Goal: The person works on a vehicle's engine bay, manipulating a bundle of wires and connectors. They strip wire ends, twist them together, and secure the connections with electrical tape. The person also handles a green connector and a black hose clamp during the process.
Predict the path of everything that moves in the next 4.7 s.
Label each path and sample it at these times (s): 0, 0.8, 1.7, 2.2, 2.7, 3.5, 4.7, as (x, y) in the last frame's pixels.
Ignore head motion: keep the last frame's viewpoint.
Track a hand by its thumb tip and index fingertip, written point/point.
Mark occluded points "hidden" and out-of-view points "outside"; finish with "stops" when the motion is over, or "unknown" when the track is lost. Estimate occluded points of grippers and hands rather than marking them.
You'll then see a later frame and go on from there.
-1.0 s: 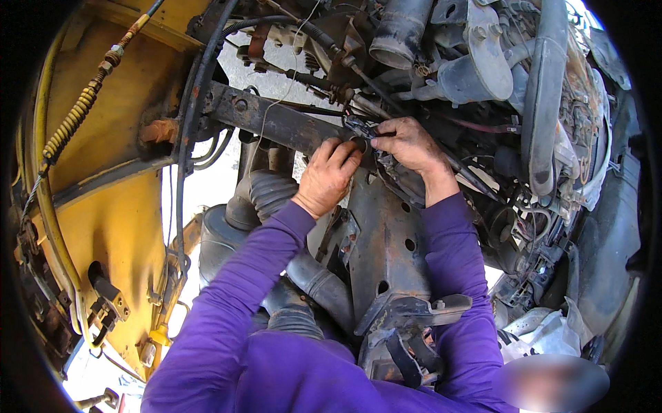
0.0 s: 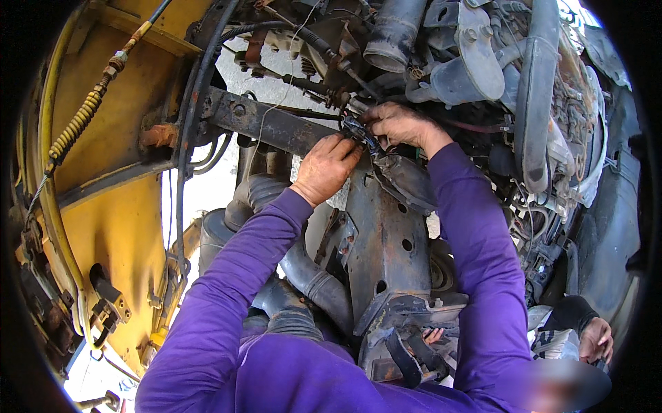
roll of black electrical tape: hidden (390, 133) (382, 148) (351, 170) (357, 165) (354, 155) hidden
left hand: (351, 162)/(358, 150) (370, 165)/(367, 151) (374, 175)/(366, 145) (351, 182)/(344, 170) (356, 182)/(349, 169) (350, 173)/(352, 157) (359, 159)/(363, 143)
right hand: (368, 130)/(360, 128) (395, 128)/(392, 119) (385, 127)/(397, 143) (376, 124)/(382, 132) (385, 137)/(385, 136) (380, 147)/(371, 141) (378, 134)/(380, 128)

